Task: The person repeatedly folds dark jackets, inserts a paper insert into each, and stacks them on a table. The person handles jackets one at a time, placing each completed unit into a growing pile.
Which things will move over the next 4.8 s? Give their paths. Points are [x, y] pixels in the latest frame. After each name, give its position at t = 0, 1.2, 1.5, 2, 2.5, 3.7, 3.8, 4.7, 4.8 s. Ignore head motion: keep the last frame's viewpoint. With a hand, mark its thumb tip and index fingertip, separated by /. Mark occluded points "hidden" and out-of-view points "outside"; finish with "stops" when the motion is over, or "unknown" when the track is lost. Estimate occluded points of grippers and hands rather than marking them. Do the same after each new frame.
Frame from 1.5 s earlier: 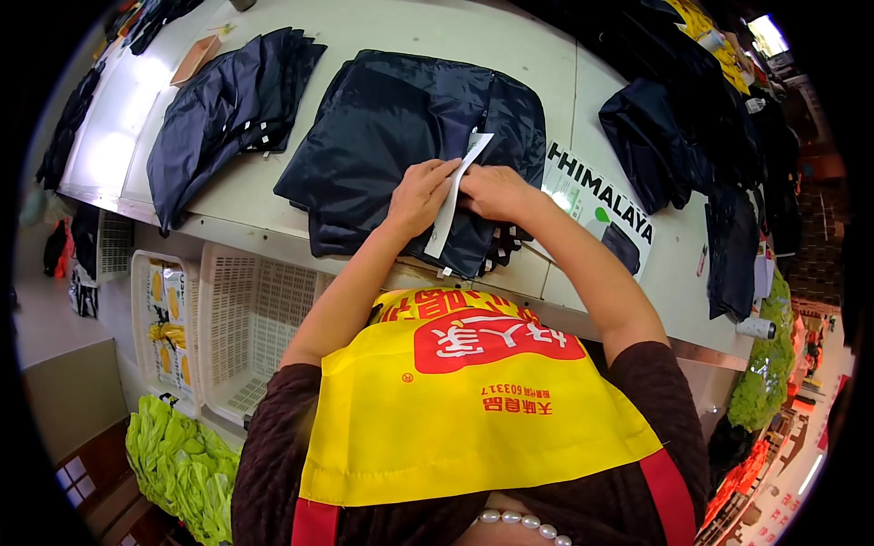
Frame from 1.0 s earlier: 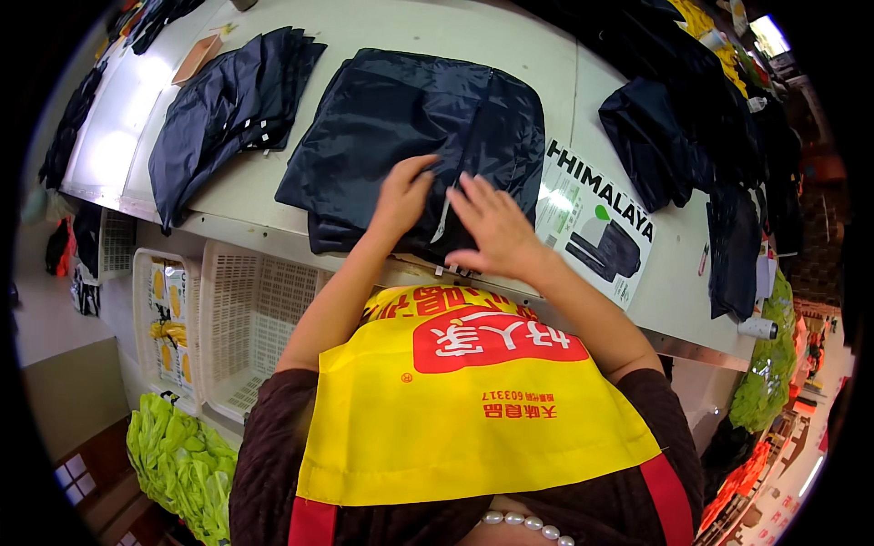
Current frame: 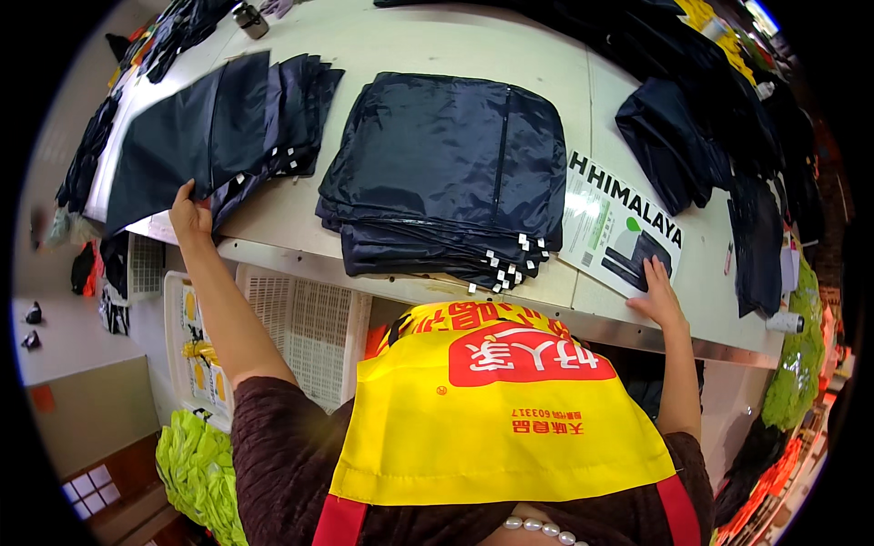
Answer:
navy zippered fabric pouch: [191, 139] [239, 142] stops
navy zippered fabric pouch: [448, 153] [440, 154] [440, 159] [439, 162] [433, 166] [445, 177] [443, 177] [467, 231] [473, 228]
printed Himalaya paper insert: [619, 225] [606, 191] [588, 223] [549, 233] [525, 226] [502, 180] [502, 179] [513, 226] [532, 228]
left hand: [189, 179]/[190, 176] [471, 172]/[466, 171] [471, 179]/[467, 179] [496, 207]/[494, 204] [495, 211]/[493, 207] [497, 204]/[504, 178] [497, 206]/[507, 180] [436, 236]/[445, 230] [447, 258]/[462, 295]
right hand: [633, 301]/[647, 260] [658, 197]/[651, 190] [645, 205]/[638, 200] [559, 171]/[556, 168] [523, 156]/[529, 158] [530, 192]/[524, 189] [542, 188]/[535, 184] [552, 243]/[551, 251] [578, 233]/[583, 248]

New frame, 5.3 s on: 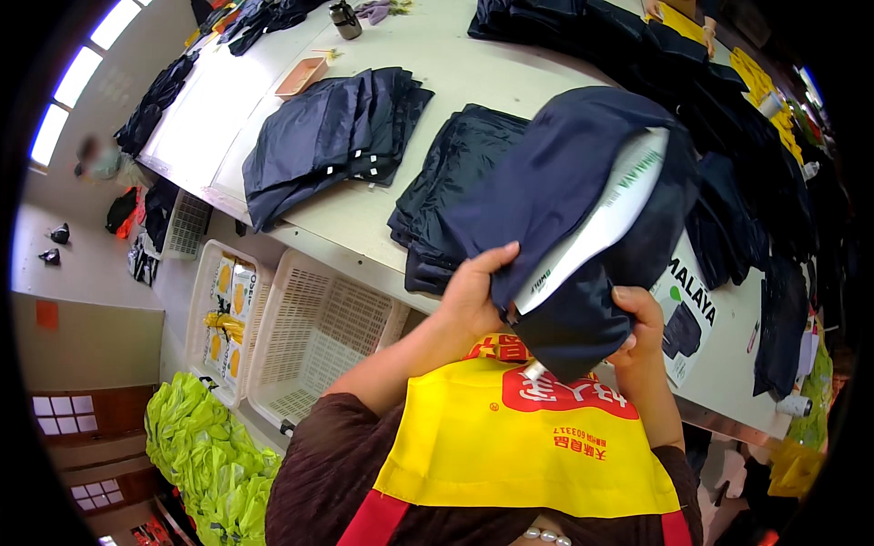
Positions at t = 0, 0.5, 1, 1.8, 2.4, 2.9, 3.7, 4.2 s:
navy zippered fabric pouch: [574, 218] [304, 103] [331, 139] stops
navy zippered fabric pouch: [457, 171] [457, 171] [538, 206] [559, 206] [518, 229] [509, 230] [519, 233] [512, 228]
printed Himalaya paper insert: [680, 314] [680, 314] [695, 288] [674, 288] [622, 304] [593, 286] [571, 261] [587, 246]
left hand: [511, 242]/[524, 239] [285, 131]/[292, 133] [565, 243]/[551, 228] [541, 235]/[537, 231] [540, 248]/[536, 244] [544, 256]/[541, 251] [551, 245]/[554, 224] [562, 273]/[565, 227]
right hand: [612, 286]/[591, 301] [651, 361]/[671, 323] [702, 350]/[701, 345] [674, 269]/[671, 260] [630, 252]/[622, 250] [629, 229]/[619, 236] [573, 268]/[562, 245] [588, 279]/[600, 262]

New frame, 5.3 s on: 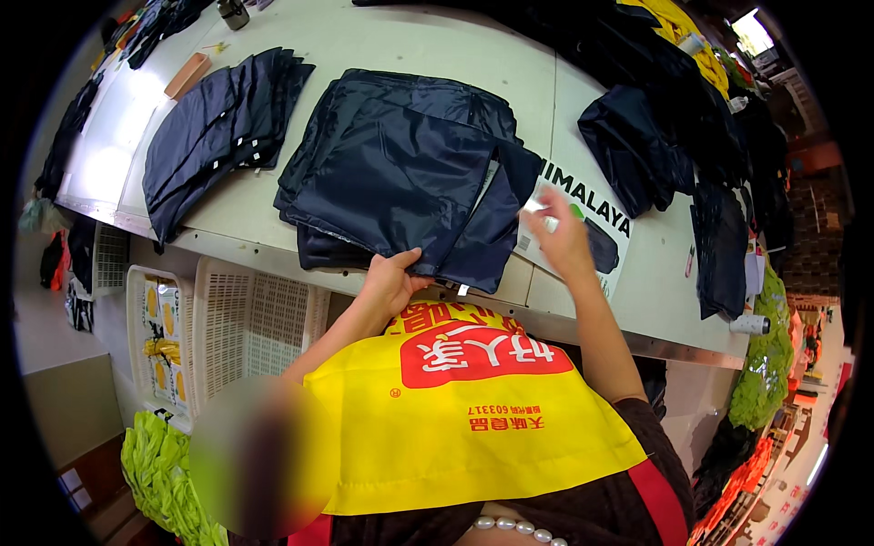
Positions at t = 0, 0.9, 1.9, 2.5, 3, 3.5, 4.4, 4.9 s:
navy zippered fabric pouch: [410, 194] [172, 95] [212, 136] stops
navy zippered fabric pouch: hidden [400, 155] [404, 151] [393, 164] [392, 173] [399, 174] [406, 170] [411, 183]
printed Himalaya paper insert: [580, 229] [580, 229] [586, 219] [557, 203] [541, 250] [486, 223] [477, 197] [453, 193]
left hand: [417, 248]/[420, 242] [163, 142]/[155, 134] [454, 171]/[442, 160] [426, 178]/[425, 180] [442, 188]/[439, 186] [448, 200]/[444, 197] [470, 211]/[473, 180] [426, 209]/[428, 217]
right hand: [523, 216]/[540, 191] [579, 271]/[590, 244] [601, 291]/[604, 289] [610, 218]/[606, 210] [584, 222]/[578, 219] [499, 151]/[497, 151] [492, 207]/[502, 201] [491, 237]/[516, 209]

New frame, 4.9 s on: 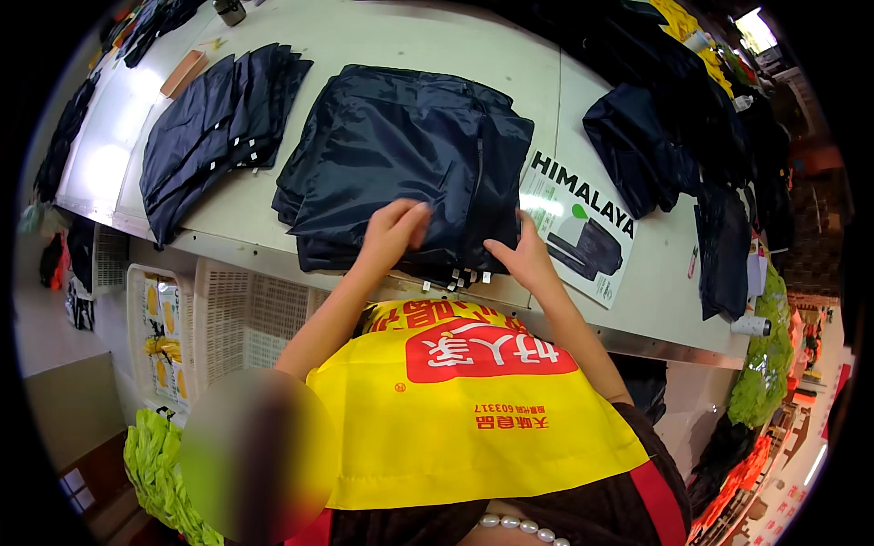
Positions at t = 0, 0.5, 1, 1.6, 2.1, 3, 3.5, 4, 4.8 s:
navy zippered fabric pouch: [410, 184] [417, 189] [387, 189] [189, 120] [212, 128] stops
printed Himalaya paper insert: [462, 202] [443, 200] [421, 198] hidden hidden hidden hidden hidden hidden
printed Himalaya paper insert: [576, 225] [576, 225] [576, 225] [576, 225] [578, 220] [653, 181] [551, 214] [471, 210] [473, 189]
left hand: [426, 211]/[428, 218] [421, 261]/[426, 252] [307, 214]/[302, 172] [172, 157]/[169, 157] [415, 160]/[408, 144] [432, 175]/[423, 172] [426, 150]/[418, 147] [441, 182]/[434, 180] [448, 177]/[447, 173]
right hand: [492, 239]/[518, 209] [483, 249]/[467, 254] [515, 180]/[510, 185] [580, 279]/[602, 243] [600, 290]/[601, 282] [693, 237]/[691, 229] [610, 203]/[603, 203] [491, 137]/[492, 141] [476, 181]/[468, 174]

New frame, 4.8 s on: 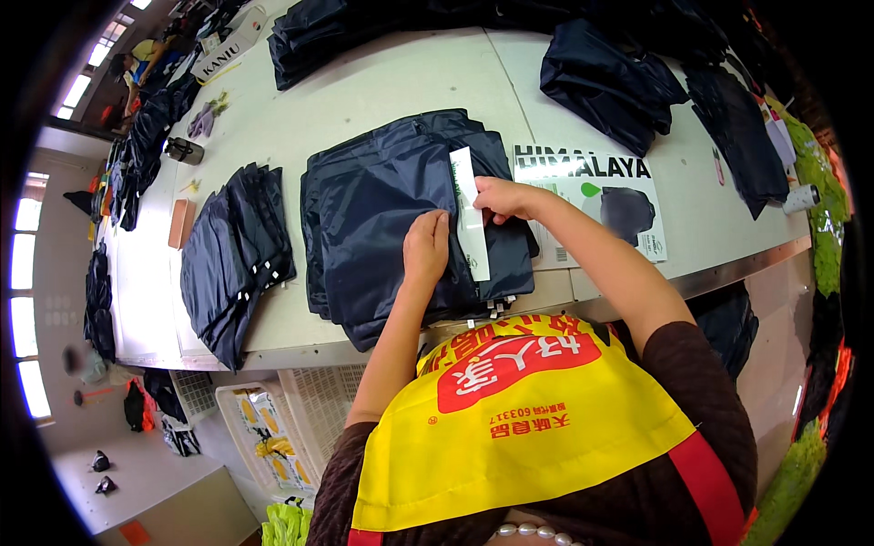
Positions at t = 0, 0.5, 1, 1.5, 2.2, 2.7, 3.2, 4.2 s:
navy zippered fabric pouch: [403, 229] [400, 230] [402, 239] [414, 251] [200, 287] [221, 267] stops
navy zippered fabric pouch: hidden hidden hidden hidden [403, 212] [403, 212] [401, 210] [389, 226]
printed Himalaya paper insert: [470, 218] [452, 234] [462, 264] [463, 226] [225, 260] hidden hidden hidden
printed Himalaya paper insert: [594, 205] [594, 205] [594, 205] [594, 205] [594, 205] [589, 202] [625, 117] [493, 253]
left hand: [443, 217]/[442, 213] [440, 223]/[440, 203] [455, 224]/[446, 203] [406, 316]/[444, 322] [196, 322]/[197, 312] [235, 278]/[229, 288] [430, 217]/[418, 213] [442, 229]/[436, 229]
right hand: [472, 205]/[463, 202] [467, 224]/[459, 214] [456, 190]/[459, 161] [487, 299]/[463, 274] [543, 222]/[538, 193] [631, 258]/[624, 233] [682, 171]/[680, 162] [470, 185]/[471, 178]

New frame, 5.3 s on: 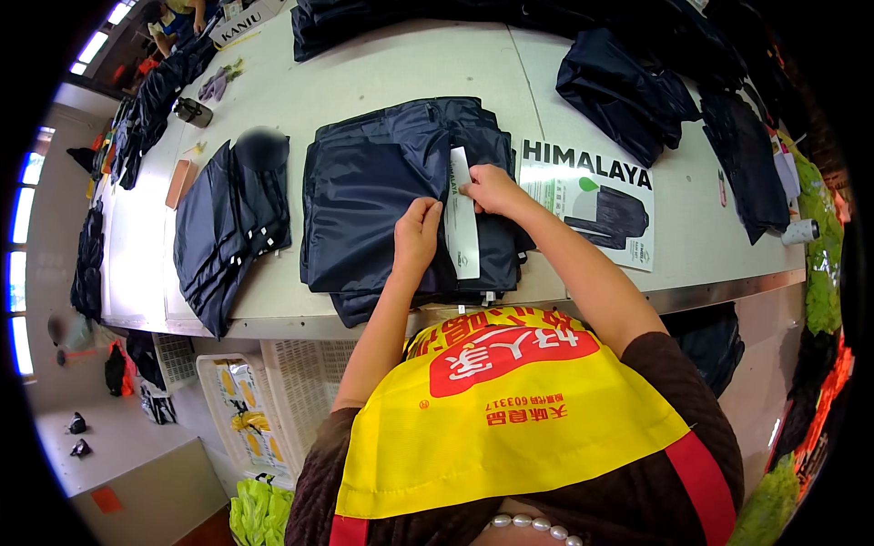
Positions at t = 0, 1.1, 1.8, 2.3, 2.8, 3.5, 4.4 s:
navy zippered fabric pouch: [403, 218] [399, 211] [400, 212] [408, 220] [410, 214] [236, 213] [223, 234]
printed Himalaya paper insert: [463, 218] hidden [450, 222] [455, 198] [460, 174] hidden hidden
printed Himalaya paper insert: [590, 205] [590, 205] [590, 205] [590, 205] [590, 205] [590, 205] [592, 186]
left hand: [437, 206]/[438, 205] [457, 237]/[458, 214] [454, 247]/[450, 217] [462, 241]/[471, 225] [430, 289]/[422, 305] [224, 272]/[219, 261] [453, 218]/[442, 214]
right hand: [464, 190]/[469, 193] [472, 285]/[464, 223] [483, 270]/[480, 257] [478, 195]/[496, 166] [484, 178]/[504, 163] [577, 234]/[575, 199] [674, 227]/[671, 224]

